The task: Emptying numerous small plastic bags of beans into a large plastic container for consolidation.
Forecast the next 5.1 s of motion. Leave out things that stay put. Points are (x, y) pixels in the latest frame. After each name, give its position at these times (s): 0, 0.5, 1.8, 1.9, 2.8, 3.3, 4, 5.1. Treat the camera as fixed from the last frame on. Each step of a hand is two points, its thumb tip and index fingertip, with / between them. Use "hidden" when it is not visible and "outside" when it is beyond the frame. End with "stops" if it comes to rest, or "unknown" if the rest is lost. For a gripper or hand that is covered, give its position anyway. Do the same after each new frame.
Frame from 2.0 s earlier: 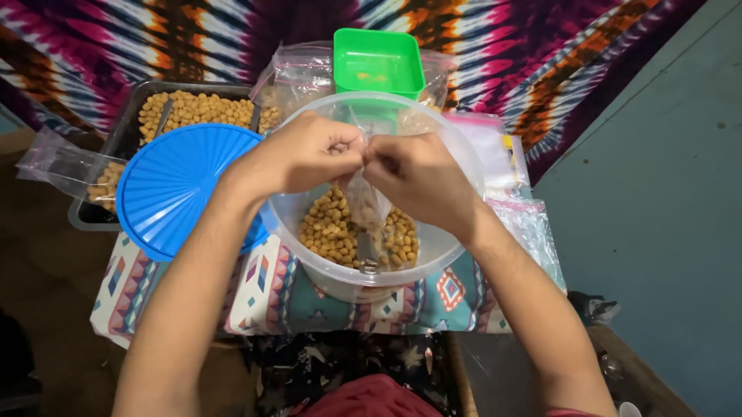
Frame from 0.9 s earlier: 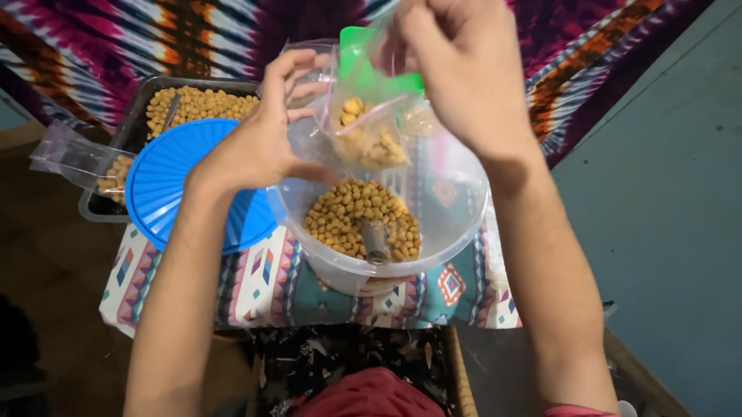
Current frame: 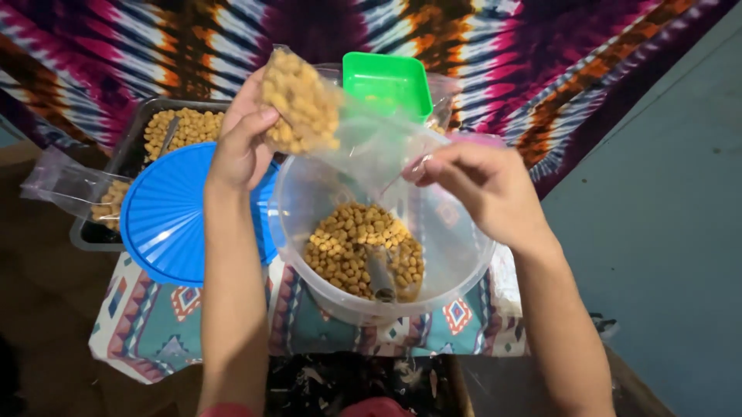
small clear zip bag: (348, 127) (334, 178) (379, 197) (382, 197) (378, 202) (404, 164) (426, 184) (430, 130)
left hand: (273, 112)/(281, 66) (332, 167)/(333, 118) (347, 153)/(352, 145) (347, 152)/(354, 141) (359, 133)/(372, 125) (386, 202)/(370, 106) (371, 158)/(362, 132) (393, 131)/(368, 65)
right hand: (426, 164)/(412, 176) (434, 146)/(422, 154) (438, 155)/(449, 136) (442, 150)/(460, 118) (415, 157)/(411, 146) (413, 127)/(424, 122) (463, 126)/(465, 123) (465, 113)/(456, 110)

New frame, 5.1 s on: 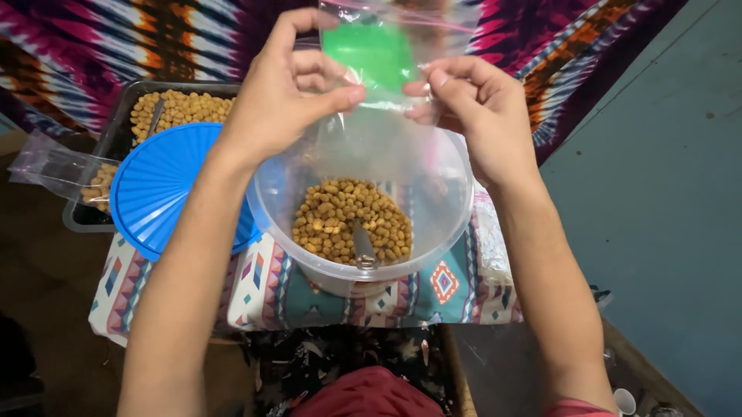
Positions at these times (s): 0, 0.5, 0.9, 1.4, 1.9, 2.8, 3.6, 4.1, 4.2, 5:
small clear zip bag: (385, 87) (411, 110) (399, 109) (560, 146) (520, 226) stops
small clear zip bag: (284, 77) (284, 77) (284, 77) (284, 77) (284, 77) (284, 77) (284, 77) (287, 86) (287, 84) (282, 57)
left hand: (363, 97)/(334, 31) (359, 159)/(361, 124) (354, 158)/(348, 153) (341, 182)/(337, 162) (333, 174)/(331, 92) (386, 145)/(359, 3) (285, 100)/(266, 90) (279, 96)/(272, 102) (264, 91)/(257, 95) outside
right hand: (432, 75)/(424, 74) (452, 49)/(435, 52) (458, 30)/(427, 37) (599, 96)/(597, 106) (522, 175)/(546, 153) (383, 120)/(326, 143) (371, 180)/(365, 141) (368, 176)/(367, 148) (368, 176)/(367, 148) (386, 118)/(382, 92)

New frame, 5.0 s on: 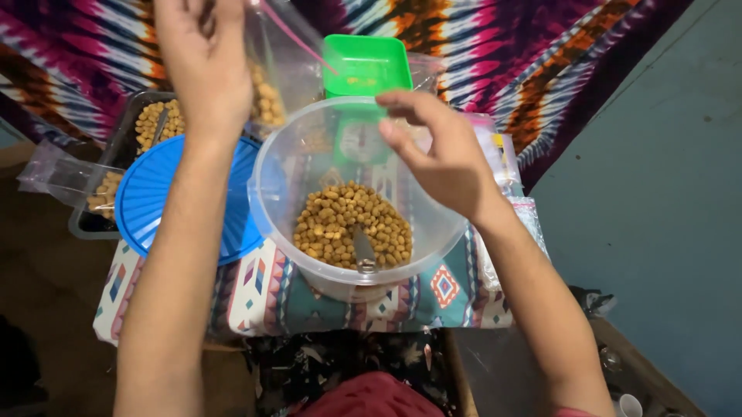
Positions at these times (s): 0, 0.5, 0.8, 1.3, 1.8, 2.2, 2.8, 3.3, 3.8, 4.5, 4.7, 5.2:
small clear zip bag: (278, 72) (363, 147) (357, 171) (332, 186) (346, 192) (353, 194) (349, 189) (334, 161) (354, 101) (264, 106) (282, 145) (316, 198)
left hand: outside (370, 57)/(365, 48) (365, 113)/(358, 107) (362, 131)/(346, 121) (379, 157)/(367, 169) (375, 168)/(361, 180) (370, 162)/(350, 176) (321, 103)/(295, 130) (328, 188)/(324, 81) (229, 44)/(258, 30) (265, 64)/(272, 79) (379, 175)/(355, 139)
right hand: (382, 126)/(379, 100) (415, 94)/(388, 94) (387, 148)/(382, 161) (374, 152)/(375, 177) (376, 144)/(377, 176) (374, 155)/(376, 177) (382, 158)/(380, 176) (412, 122)/(399, 143) (434, 7)/(476, 45) (393, 103)/(384, 120) (403, 175)/(391, 181) (375, 157)/(377, 136)

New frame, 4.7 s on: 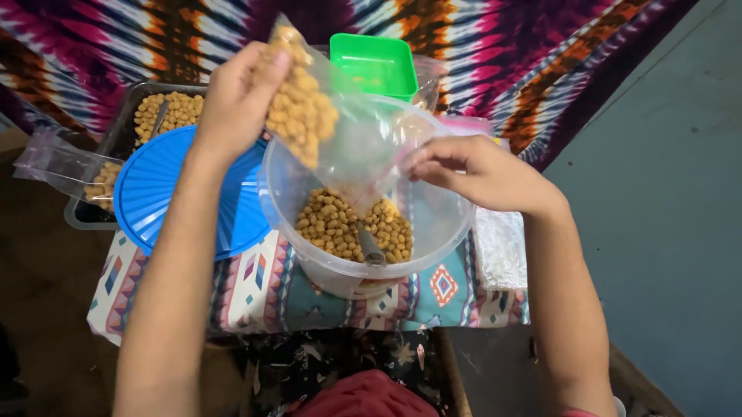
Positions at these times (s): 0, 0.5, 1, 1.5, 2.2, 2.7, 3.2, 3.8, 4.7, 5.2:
small clear zip bag: (339, 127) (353, 182) (364, 168) (369, 165) (407, 131) (383, 134) (386, 155) (597, 146) (494, 253) (494, 253)
left hand: (284, 58)/(288, 73) (392, 171)/(367, 136) (351, 142)/(351, 129) (347, 135)/(347, 129) (347, 147)/(347, 124) (387, 132)/(384, 116) (363, 113)/(359, 107) (359, 136)/(332, 145) (493, 199)/(515, 83) (341, 34)/(430, 69)
right hand: (416, 172)/(402, 177) (387, 154)/(390, 134) (407, 156)/(416, 126) (431, 146)/(439, 127) (470, 106)/(465, 101) (400, 143)/(414, 87) (414, 123)/(404, 114) (666, 118)/(654, 126) (511, 30)/(404, 42) (352, 205)/(337, 120)

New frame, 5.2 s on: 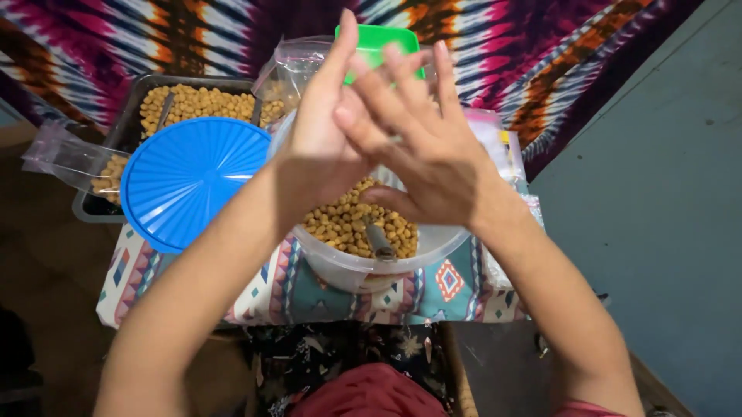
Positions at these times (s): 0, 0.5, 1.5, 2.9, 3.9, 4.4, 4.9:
small clear zip bag: (439, 77) (439, 77) (479, 62) (393, 155) (379, 193) (387, 168) (363, 97)
left hand: (346, 19)/(439, 57) (380, 139)/(356, 143) (386, 173)/(372, 143) (364, 148)/(369, 121) (387, 137)/(374, 155) (356, 122)/(341, 141) (360, 167)/(333, 57)
right hand: (358, 198)/(342, 110) (463, 96)/(473, 62) (486, 75)/(486, 88) (418, 147)/(417, 137) (394, 141)/(397, 148) (424, 120)/(418, 139) (422, 15)/(444, 38)

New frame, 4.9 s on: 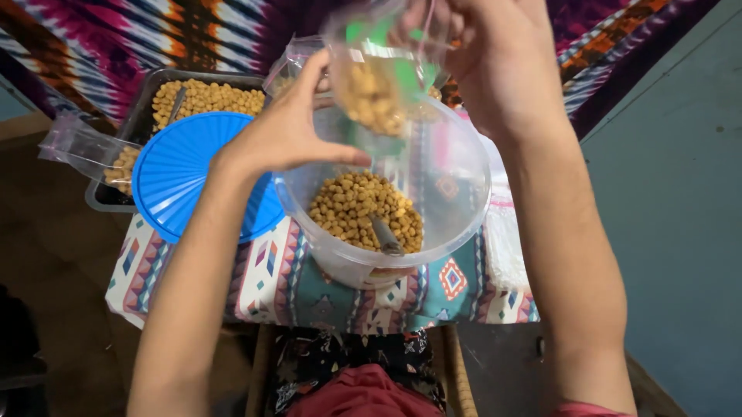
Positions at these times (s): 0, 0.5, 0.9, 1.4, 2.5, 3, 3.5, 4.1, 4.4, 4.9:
small clear zip bag: (383, 70) (349, 64) (351, 114) (364, 177) (379, 163) (381, 153) (425, 98) (389, 138) (387, 148) (554, 81)
left hand: (369, 162)/(345, 52) (270, 72)/(280, 27) (289, 73)/(300, 49) (384, 167)/(398, 124) (371, 135)/(375, 108) (378, 143)/(380, 109) (362, 125)/(361, 114) (404, 120)/(407, 101) (358, 115)/(349, 104) (336, 87)/(328, 119)
right hand: (436, 9)/(457, 32) (437, 50)/(438, 79) (418, 143)/(415, 161) (398, 147)/(403, 118) (415, 123)/(417, 123) (399, 137)/(401, 144) (494, 69)/(486, 74) (408, 128)/(406, 116) (432, 120)/(425, 119) (650, 57)/(634, 56)

